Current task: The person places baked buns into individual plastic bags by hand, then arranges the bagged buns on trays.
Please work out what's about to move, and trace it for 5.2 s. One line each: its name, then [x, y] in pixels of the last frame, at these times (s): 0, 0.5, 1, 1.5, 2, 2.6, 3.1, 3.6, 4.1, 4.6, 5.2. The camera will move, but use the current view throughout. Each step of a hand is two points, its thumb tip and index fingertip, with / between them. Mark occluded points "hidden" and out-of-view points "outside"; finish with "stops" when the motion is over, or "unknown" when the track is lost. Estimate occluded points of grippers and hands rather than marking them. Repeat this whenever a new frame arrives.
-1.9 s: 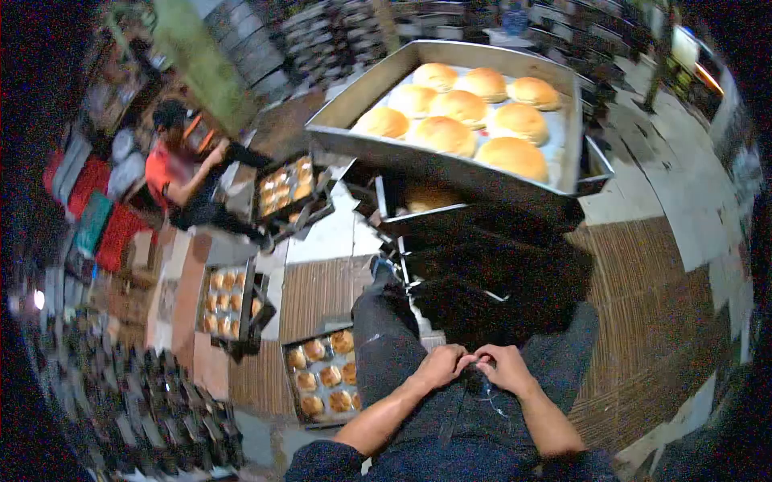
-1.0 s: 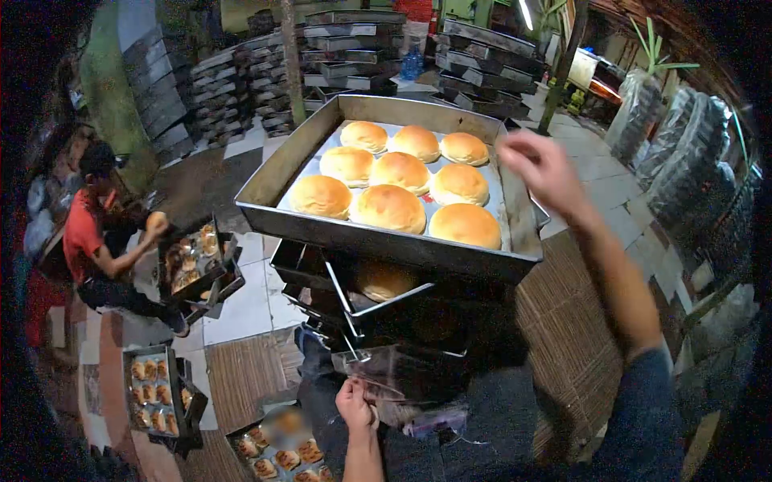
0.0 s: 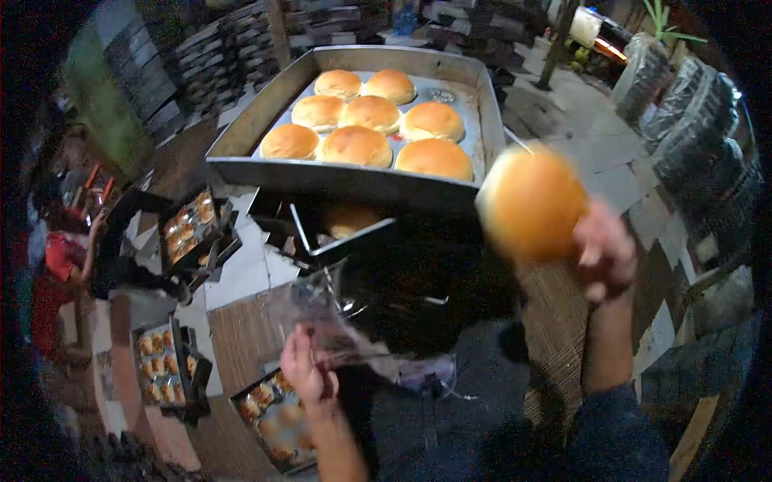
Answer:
round golden bun: [533, 205] [388, 338] [374, 326] [390, 368] [342, 368] [360, 389] [343, 370] [437, 83] stops
clear plastic bag: [328, 319] [353, 330] [362, 318] [386, 361] [345, 368] [361, 390] [339, 371] [437, 83] stops
clear plastic bag: hidden hidden hidden hidden hidden hidden hidden hidden hidden [397, 325] [342, 330]
left hand: [295, 329]/[309, 333] [384, 373]/[390, 301] [351, 346]/[364, 313] [357, 367]/[376, 352] [317, 381]/[310, 376] [333, 415]/[331, 417] [283, 383]/[291, 375] [415, 358]/[404, 344] [427, 362]/[417, 364] [358, 311]/[367, 312] [314, 320]/[325, 321]
right hand: [601, 237]/[562, 198] [440, 392]/[418, 372] [405, 408]/[407, 398] [400, 363]/[402, 354] [363, 355]/[362, 347] [382, 373]/[387, 389] [356, 388]/[337, 353] [527, 53]/[527, 50] [437, 361]/[433, 355] [487, 307]/[496, 306] [424, 102]/[431, 110]

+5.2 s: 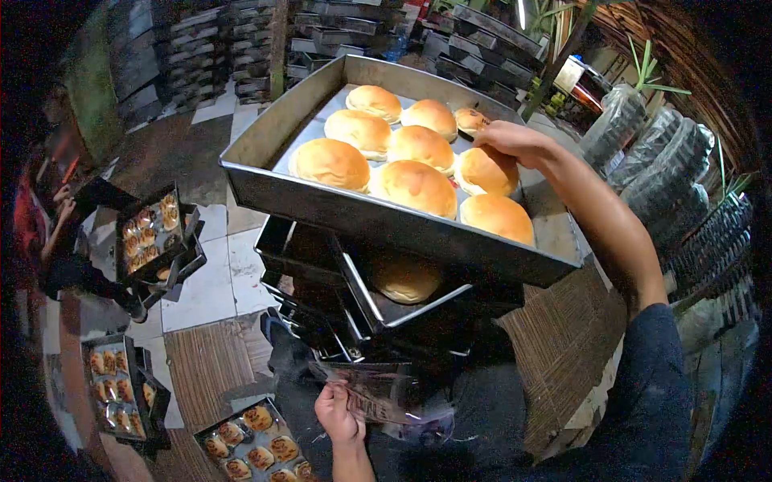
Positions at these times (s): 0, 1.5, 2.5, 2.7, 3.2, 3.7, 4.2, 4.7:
round golden bun: [486, 170] [437, 405] [334, 402] [376, 411] [368, 437] [343, 409] [356, 449] [517, 185]
clear plastic bag: [368, 392] [382, 391] [328, 402] [368, 409] [361, 434] [337, 397] [350, 447] [510, 182]
left hand: [335, 382]/[344, 381] [477, 442]/[443, 395] [330, 420]/[350, 389] [359, 428]/[383, 403] [354, 475]/[348, 474] [314, 441]/[314, 439] [344, 478]/[345, 478] [381, 424]/[379, 421]
right hand: [475, 149]/[482, 160] [494, 451]/[488, 440] outside [449, 432]/[450, 416] [422, 426]/[423, 422] [372, 382]/[381, 393] [394, 468]/[379, 453] [606, 184]/[592, 177]

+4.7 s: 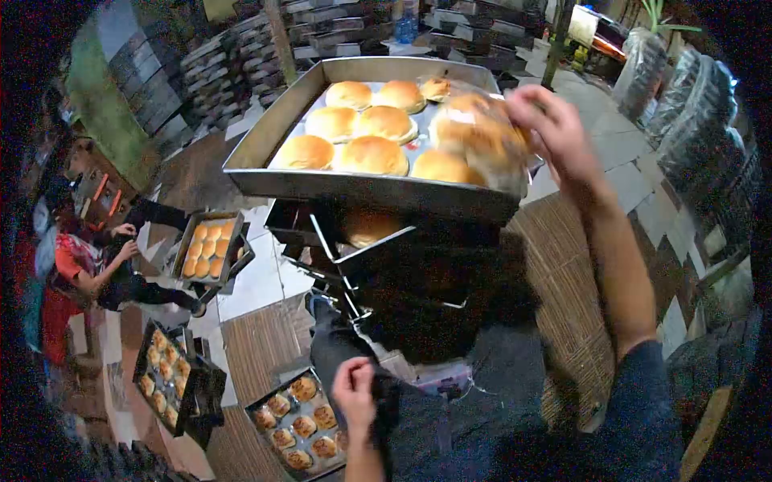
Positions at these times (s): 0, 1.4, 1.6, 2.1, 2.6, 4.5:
round golden bun: [478, 135] [456, 115] stops
round golden bun: [444, 169] [444, 169] [444, 169] [452, 166] [524, 204] [407, 381]
clear plastic bag: [478, 135] [456, 115] stops
clear plastic bag: hidden [445, 362] [435, 351] [365, 353] [366, 340] [402, 379]
left hand: [367, 365]/[367, 363] [434, 370]/[426, 353] [388, 337]/[393, 336] [336, 339]/[338, 337] [337, 336]/[349, 333] [367, 383]/[371, 366]
right hand: [513, 104]/[507, 103] [465, 339]/[460, 335] [464, 328]/[460, 323] [409, 138]/[437, 152] [572, 212]/[528, 194] [410, 362]/[411, 355]

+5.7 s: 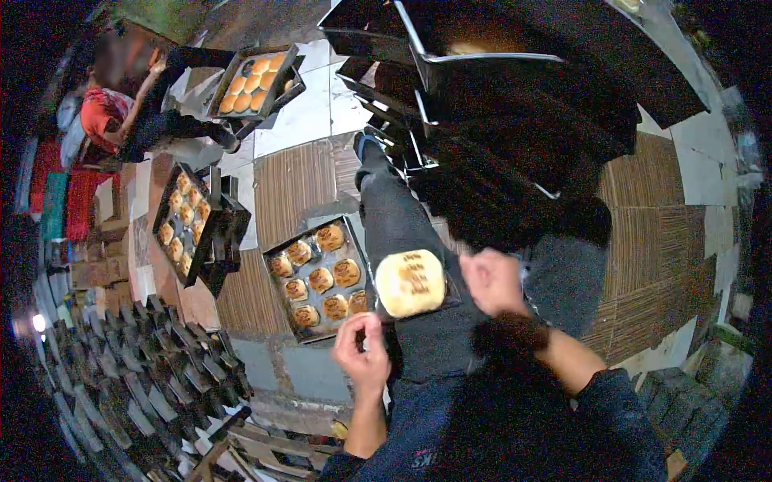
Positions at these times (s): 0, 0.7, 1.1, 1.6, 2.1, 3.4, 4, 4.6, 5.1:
round golden bun: [410, 283] [634, 16] [618, 13] stops
round golden bun: outside outside outside outside outside [559, 271] [522, 251] [437, 234] [450, 205]
clear plastic bag: [414, 283] [636, 20] [618, 13] stops
clear plastic bag: hidden hidden hidden [503, 196] [373, 220] [443, 241] [424, 206] [407, 219] [436, 208]
left hand: [371, 317]/[369, 318] [482, 242]/[469, 231] [500, 270]/[486, 267] [496, 202]/[497, 205] [352, 192]/[363, 188] [428, 215]/[428, 216] [448, 241]/[432, 211] [480, 328]/[436, 219] [420, 208]/[449, 180]

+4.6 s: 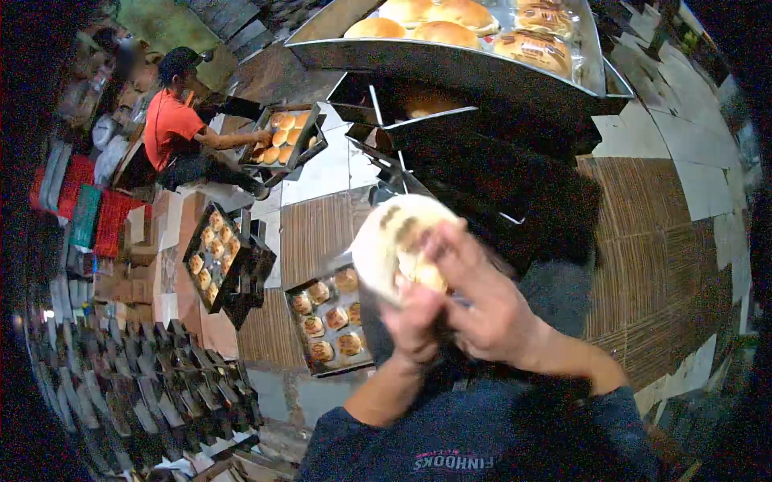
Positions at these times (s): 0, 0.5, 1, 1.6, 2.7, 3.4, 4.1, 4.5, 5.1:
round golden bun: [404, 247] [424, 232] [440, 291] [389, 268] [394, 277] outside stops
clear plastic bag: [396, 247] [424, 241] [432, 292] [397, 278] [392, 278] outside stops
clear plastic bag: hidden hidden hidden hidden hidden hidden hidden [479, 253] [399, 219]
left hand: [415, 293]/[392, 228] [386, 225]/[412, 208] [412, 271]/[440, 271] [356, 287]/[353, 281] [334, 274]/[344, 273] [471, 291]/[473, 282] [487, 288]/[479, 263] [445, 234]/[449, 233] [368, 202]/[375, 203]
right hand: [441, 324]/[408, 293] [424, 331]/[427, 321] [449, 281]/[452, 267] [414, 259]/[415, 252] [400, 291]/[388, 252] [498, 226]/[498, 214] [499, 295]/[500, 277] [523, 234]/[524, 227] outside

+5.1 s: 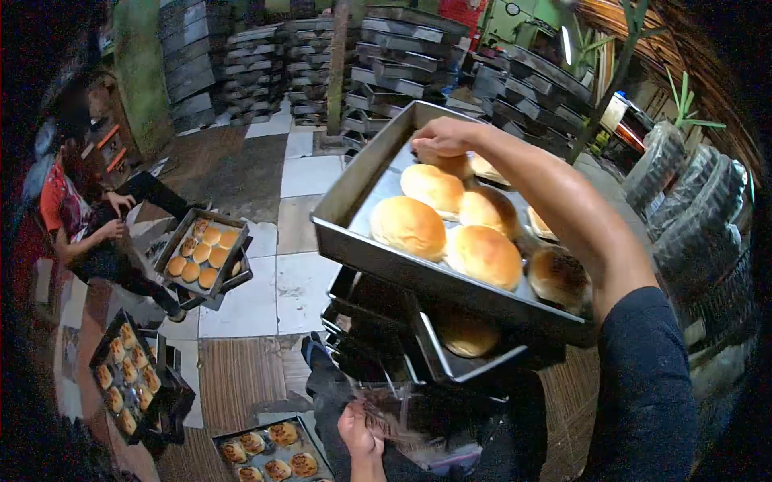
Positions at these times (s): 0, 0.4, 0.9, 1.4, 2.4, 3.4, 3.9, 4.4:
round golden bun: [443, 157] [468, 141] [526, 459] [505, 478] [444, 462] [388, 443] outside [543, 261]
clear plastic bag: [398, 419] [387, 415] [496, 463] outside [453, 470] [388, 441] outside [570, 279]
left hand: [359, 402]/[366, 401] [357, 406]/[365, 399] [425, 459]/[419, 454] outside/[492, 444] [410, 472]/[438, 449] [363, 463]/[362, 465] outside [333, 479]/[334, 477]
right hand: [414, 143]/[416, 144] [460, 112]/[459, 117] [567, 457]/[544, 440] outside [485, 477]/[488, 469] [411, 426]/[415, 433] outside/[418, 476] [610, 273]/[589, 229]

